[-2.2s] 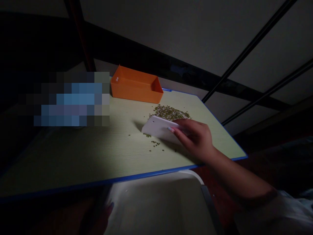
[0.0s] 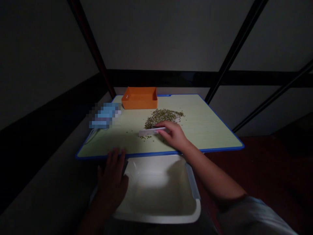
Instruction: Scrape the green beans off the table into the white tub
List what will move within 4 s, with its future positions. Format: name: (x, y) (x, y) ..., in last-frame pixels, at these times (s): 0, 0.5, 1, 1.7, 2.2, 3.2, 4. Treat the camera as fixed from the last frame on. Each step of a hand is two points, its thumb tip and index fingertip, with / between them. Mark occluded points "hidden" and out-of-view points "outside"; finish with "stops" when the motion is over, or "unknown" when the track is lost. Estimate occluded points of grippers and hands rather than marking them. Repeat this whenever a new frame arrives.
white plastic scraper: (152, 132) (154, 133) (158, 140) (166, 136) (178, 133) (133, 118) (127, 123)
left hand: (121, 173)/(123, 152) (124, 169)/(126, 152) (125, 168)/(126, 152) (125, 169)/(126, 152) (124, 166)/(125, 152) (124, 171)/(125, 154) (124, 172)/(126, 154)
right hand: (157, 131)/(154, 128) (156, 133)/(155, 128) (161, 140)/(158, 131) (174, 136)/(173, 133) (182, 126)/(180, 123) (134, 112)/(136, 112) (122, 118)/(132, 118)

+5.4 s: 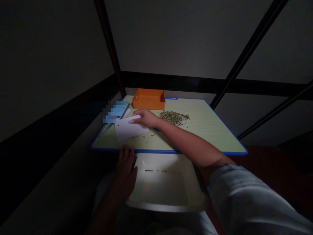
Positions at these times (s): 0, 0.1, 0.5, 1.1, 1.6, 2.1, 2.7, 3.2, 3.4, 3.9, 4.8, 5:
white plastic scraper: (131, 129) (131, 129) (137, 130) (140, 131) (133, 129) (129, 130) (140, 132) (147, 118) (163, 123) (157, 128) (160, 138) (162, 139)
left hand: (133, 165)/(133, 149) (132, 166)/(133, 149) (133, 165)/(132, 148) (134, 164)/(130, 147) (135, 165)/(127, 148) (134, 165)/(123, 150) (134, 164)/(123, 149) (133, 163)/(129, 148) stops
right hand: (129, 123)/(135, 122) (129, 123)/(135, 123) (133, 124)/(142, 123) (138, 125)/(145, 124) (134, 124)/(138, 123) (127, 124)/(126, 121) (139, 127)/(136, 124) (146, 110)/(149, 110) (164, 115)/(165, 115) (157, 121)/(158, 121) (160, 131)/(161, 130) (162, 132)/(162, 131)

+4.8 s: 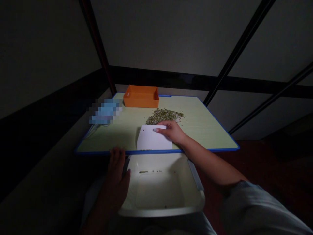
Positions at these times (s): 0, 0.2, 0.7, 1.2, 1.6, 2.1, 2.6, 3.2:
white plastic scraper: (154, 138) (156, 140) (163, 127) (164, 129) (160, 129) (157, 132) (159, 136) (155, 138)
right hand: (154, 131)/(155, 130) (156, 132)/(156, 130) (166, 120)/(165, 115) (167, 121)/(166, 117) (163, 122)/(161, 118) (158, 125)/(155, 121) (158, 128)/(156, 124) (155, 130)/(152, 127)

